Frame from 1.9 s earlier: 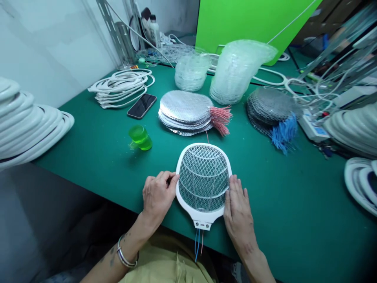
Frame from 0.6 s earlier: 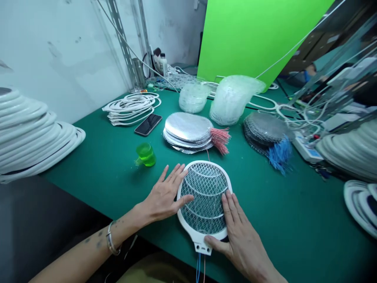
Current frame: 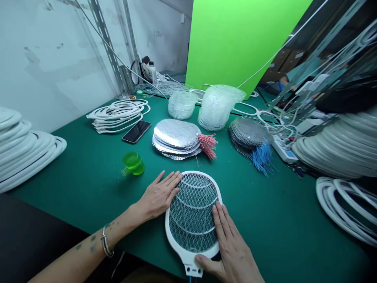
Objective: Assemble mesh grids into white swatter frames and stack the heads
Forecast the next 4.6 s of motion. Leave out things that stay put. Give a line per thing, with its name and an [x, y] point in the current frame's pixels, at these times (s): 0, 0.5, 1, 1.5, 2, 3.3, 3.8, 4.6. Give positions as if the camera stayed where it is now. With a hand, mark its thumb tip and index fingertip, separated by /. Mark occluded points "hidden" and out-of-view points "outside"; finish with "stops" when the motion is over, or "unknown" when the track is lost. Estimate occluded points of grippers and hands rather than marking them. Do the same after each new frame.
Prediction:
assembled white swatter head with mesh: [193, 215] [193, 218] [194, 217] [193, 216] [198, 213] [196, 214] [197, 212] [192, 226]
left hand: [181, 187]/[186, 172] [222, 175]/[233, 166] [249, 178]/[257, 166] [254, 188]/[264, 174] [191, 208]/[184, 183] [195, 208]/[190, 184] [190, 204]/[188, 185] [173, 231]/[183, 205]
right hand: [198, 248]/[215, 206] [198, 255]/[215, 207] [198, 257]/[214, 209] [197, 253]/[215, 208] [211, 218]/[218, 194] [203, 216]/[206, 196] [194, 223]/[194, 199] [242, 200]/[229, 185]

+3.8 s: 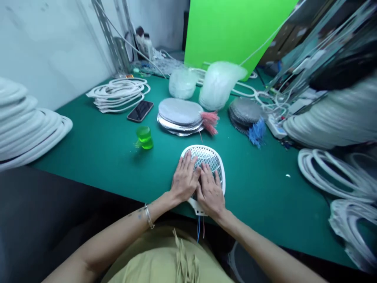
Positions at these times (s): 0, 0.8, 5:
left hand: [196, 167]/[193, 154] [192, 173]/[198, 156] outside
right hand: [200, 182]/[199, 165] [242, 154]/[230, 148] [229, 141]/[226, 133]

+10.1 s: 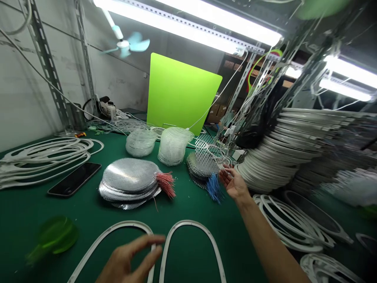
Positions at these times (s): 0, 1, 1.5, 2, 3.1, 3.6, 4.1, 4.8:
metal mesh grid with blue wire: [206, 153] outside outside outside outside outside outside outside
left hand: [158, 244]/[163, 235] outside/[174, 257] [167, 245]/[172, 236] [166, 244]/[171, 236] [168, 261]/[179, 255] outside outside outside/[183, 264]
right hand: [225, 168]/[223, 165] outside/[218, 276] outside outside outside/[190, 265] outside/[180, 280] outside/[181, 280] outside/[184, 281]

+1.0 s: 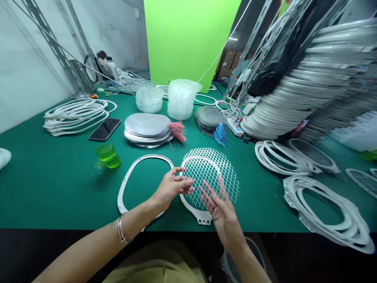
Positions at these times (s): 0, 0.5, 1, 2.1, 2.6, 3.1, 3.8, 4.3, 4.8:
metal mesh grid with blue wire: [210, 178] [211, 184] [204, 183] [200, 180] [203, 181] [204, 180] [206, 182] [211, 180] [211, 180]
left hand: [197, 179]/[188, 169] [183, 166]/[186, 162] [182, 166]/[185, 163] [184, 174]/[191, 173] [204, 240]/[219, 241] [208, 229]/[212, 232] [193, 191]/[194, 175] [197, 195]/[201, 180] unknown
right hand: [216, 192]/[219, 176] [218, 206]/[195, 187] [203, 199]/[186, 183] [204, 188]/[199, 173] [200, 203]/[193, 183] [202, 215]/[193, 183] [206, 217]/[195, 183] [207, 151]/[203, 149] [186, 83]/[190, 82]

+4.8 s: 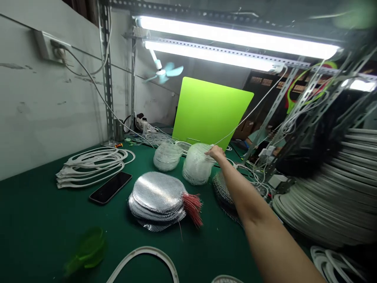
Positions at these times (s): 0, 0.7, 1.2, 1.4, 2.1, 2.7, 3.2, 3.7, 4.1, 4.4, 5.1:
clear ribbed plastic spacer grid: [201, 150] [224, 189] outside outside outside outside outside outside outside outside outside
right hand: [207, 151]/[210, 150] [236, 203]/[228, 201] outside outside outside outside [239, 282]/outside [239, 280]/outside [235, 278]/[242, 280] outside unknown

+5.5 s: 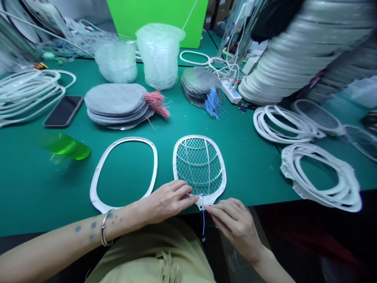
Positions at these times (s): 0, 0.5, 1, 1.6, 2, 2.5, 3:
left hand: [187, 200]/[198, 197] [189, 201]/[198, 198] [189, 206]/[202, 200] [193, 208]/[202, 198] [191, 196]/[197, 200] [193, 200]/[198, 199] [195, 215]/[193, 209]
right hand: [215, 212]/[206, 208] [214, 209]/[206, 207] [211, 205]/[202, 198] [214, 209]/[203, 199] [218, 214]/[206, 204] [216, 211]/[206, 202] [210, 205]/[200, 198]

